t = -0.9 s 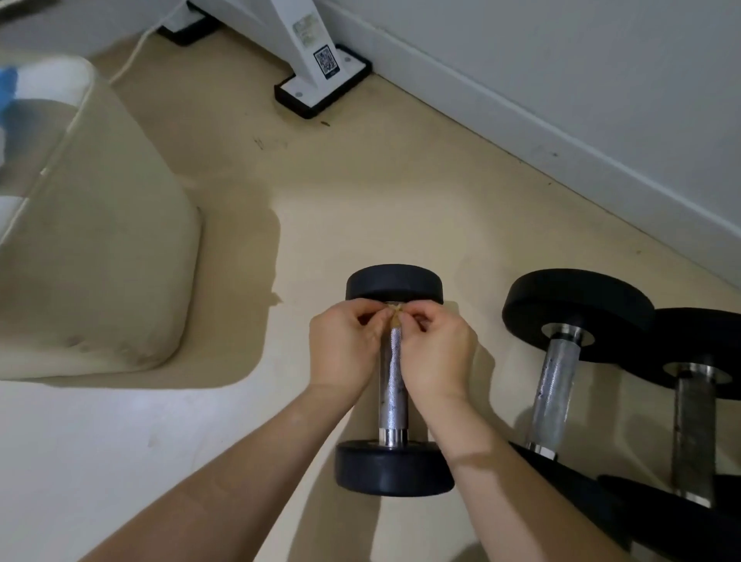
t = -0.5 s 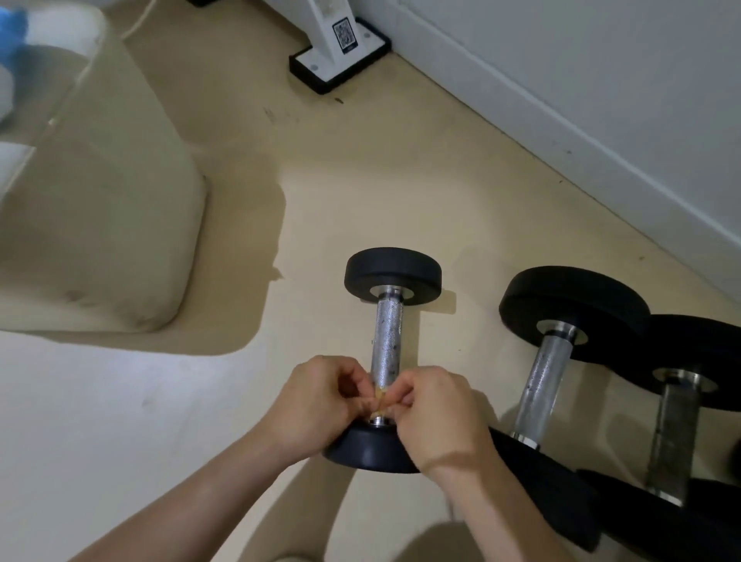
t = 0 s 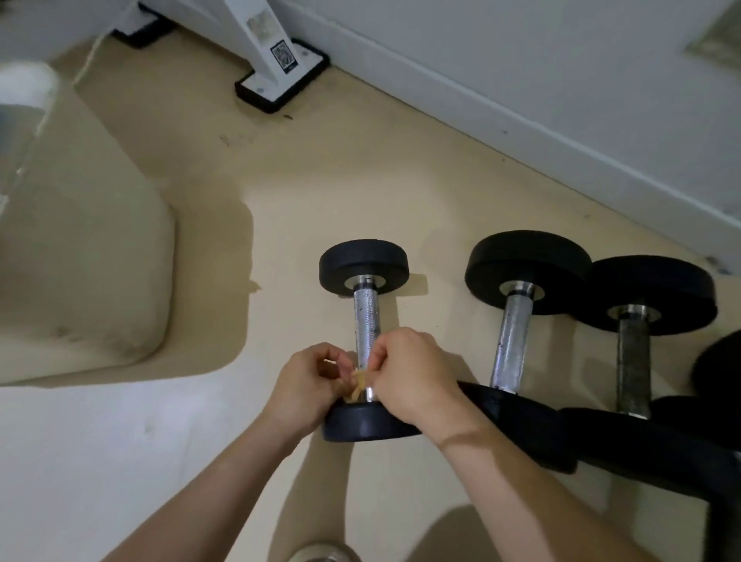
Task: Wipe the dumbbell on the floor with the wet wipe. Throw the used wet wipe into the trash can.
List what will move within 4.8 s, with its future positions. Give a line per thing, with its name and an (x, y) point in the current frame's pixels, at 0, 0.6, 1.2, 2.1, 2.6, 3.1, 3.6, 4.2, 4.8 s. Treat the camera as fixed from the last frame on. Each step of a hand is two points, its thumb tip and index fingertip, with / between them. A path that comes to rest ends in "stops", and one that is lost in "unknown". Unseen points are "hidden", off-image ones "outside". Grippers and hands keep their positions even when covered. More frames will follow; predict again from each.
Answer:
yellow wet wipe: (358, 385) (361, 349) (363, 314) (367, 321) hidden hidden hidden hidden hidden
left hand: (346, 383)/(349, 378) (343, 333)/(349, 343) (351, 281)/(355, 280) (354, 313)/(358, 315) unknown
right hand: (366, 363)/(367, 363) (353, 348)/(337, 348) (360, 366)/(369, 340) (371, 360)/(373, 321) unknown

